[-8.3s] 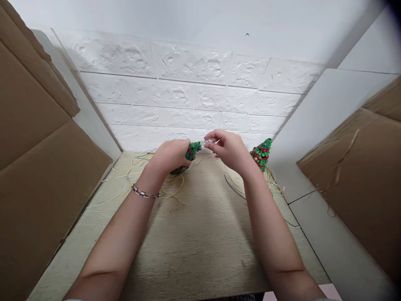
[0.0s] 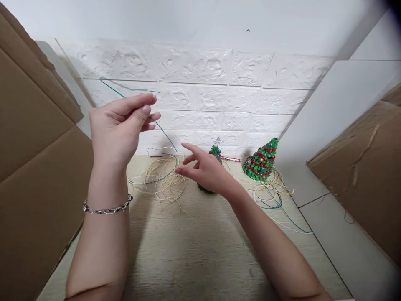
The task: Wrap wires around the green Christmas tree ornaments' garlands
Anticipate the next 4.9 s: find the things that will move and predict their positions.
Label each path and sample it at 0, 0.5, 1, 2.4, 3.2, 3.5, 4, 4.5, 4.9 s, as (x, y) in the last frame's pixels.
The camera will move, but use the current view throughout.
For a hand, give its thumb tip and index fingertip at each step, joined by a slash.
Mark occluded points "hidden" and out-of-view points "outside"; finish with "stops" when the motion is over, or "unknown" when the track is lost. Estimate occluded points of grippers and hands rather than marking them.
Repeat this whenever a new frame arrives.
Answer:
green Christmas tree ornament with silver star: (211, 170) (211, 170) (211, 170) (211, 170) (211, 170) (211, 170) (211, 173) (211, 173) (205, 161)
thin green wire: (122, 95) (196, 133) (221, 141) (223, 142) (217, 148) (216, 145) (220, 147) (221, 150) (224, 143)
left hand: (152, 106)/(154, 97) (183, 141)/(178, 151) (221, 150)/(223, 158) (210, 151)/(209, 158) (216, 154)/(212, 161) (214, 146)/(210, 153) (212, 167)/(212, 146) (220, 177)/(220, 162) (215, 162)/(210, 149)
right hand: (176, 165)/(180, 144) (211, 127)/(215, 129) (226, 132)/(232, 138) (237, 138)/(241, 147) (220, 147)/(218, 149) (220, 145)/(217, 149) (223, 145)/(220, 150) (223, 147)/(219, 151) (224, 140)/(222, 143)

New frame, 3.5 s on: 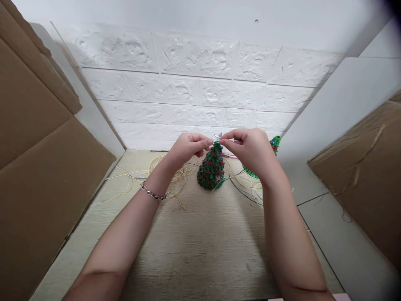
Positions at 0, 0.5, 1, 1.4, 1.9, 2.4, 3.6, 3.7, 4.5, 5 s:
green Christmas tree ornament with silver star: (211, 168) (211, 169) (212, 169) (205, 156) (204, 151) (205, 153) (203, 150) (203, 150) (203, 150) (197, 146)
thin green wire: (217, 140) (221, 143) (223, 146) (226, 139) (225, 134) (221, 130) (221, 132) (220, 132) (219, 139) (224, 140)
left hand: (215, 142)/(211, 149) (212, 164)/(213, 143) (220, 174)/(221, 159) (216, 159)/(211, 145) (214, 156)/(206, 143) (216, 157)/(205, 146) (215, 155)/(203, 144) (215, 155)/(204, 144) (216, 156)/(205, 143) (211, 148)/(200, 137)
right hand: (221, 141)/(219, 145) (225, 141)/(222, 147) (225, 143)/(220, 147) (226, 136)/(224, 140) (227, 131)/(225, 135) (221, 129)/(219, 131) (222, 129)/(220, 132) (221, 130)/(218, 133) (219, 135)/(223, 122) (216, 142)/(220, 130)

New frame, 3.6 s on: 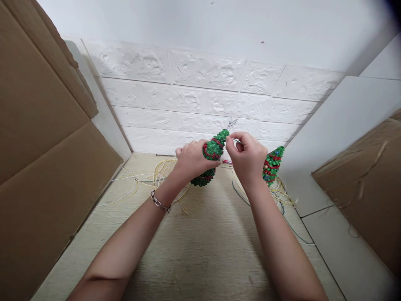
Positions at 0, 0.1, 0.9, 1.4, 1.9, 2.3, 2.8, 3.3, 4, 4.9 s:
green Christmas tree ornament with silver star: (210, 156) (210, 156) (211, 156) (205, 152) (210, 156) (210, 158) (206, 153) (203, 149) (204, 149) (207, 154)
thin green wire: (228, 140) (227, 141) (226, 147) (230, 148) (230, 142) (234, 185) (227, 159) (236, 154) (226, 149) (231, 146)
left hand: (221, 162)/(210, 150) (221, 162)/(210, 150) (222, 163)/(211, 150) (217, 155)/(207, 144) (219, 162)/(210, 149) (221, 164)/(210, 150) (216, 158)/(206, 145) (211, 155)/(202, 140) (215, 154)/(203, 141) (216, 161)/(206, 147)
right hand: (229, 138)/(227, 140) (228, 139)/(225, 141) (227, 143)/(231, 131) (223, 149)/(227, 138) (230, 141)/(227, 145) (224, 146)/(227, 137) (224, 162)/(229, 157) (231, 144)/(227, 141) (226, 150)/(225, 139) (240, 149)/(238, 155)

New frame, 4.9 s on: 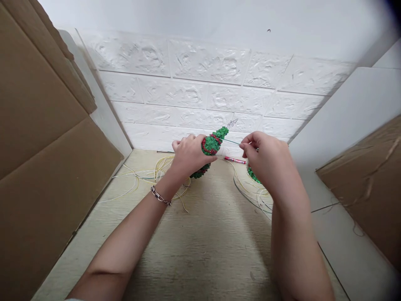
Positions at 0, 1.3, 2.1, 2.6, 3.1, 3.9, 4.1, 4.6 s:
green Christmas tree ornament with silver star: (209, 150) (210, 154) (207, 154) (205, 153) (198, 137) (198, 137) (200, 140) (201, 140)
thin green wire: (233, 142) (232, 135) hidden hidden (214, 161) (210, 164) (200, 180) (199, 178)
left hand: (218, 157)/(207, 144) (221, 161)/(210, 148) (219, 158)/(207, 149) (220, 154)/(212, 147) (186, 115)/(198, 120) (185, 115)/(198, 120) (191, 119)/(205, 125) (191, 119)/(205, 126)
right hand: (243, 145)/(241, 151) (235, 138)/(231, 142) (227, 137)/(226, 134) unknown

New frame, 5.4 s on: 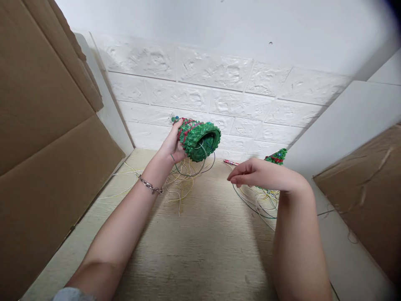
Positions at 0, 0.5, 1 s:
green Christmas tree ornament with silver star: (197, 137) (203, 142) (205, 145)
thin green wire: (204, 171) (197, 182) (200, 185)
left hand: (185, 117)/(196, 123) (195, 122)/(206, 127) (198, 126)/(208, 135)
right hand: (230, 177)/(232, 184) (209, 156)/(206, 156) (212, 160)/(210, 162)

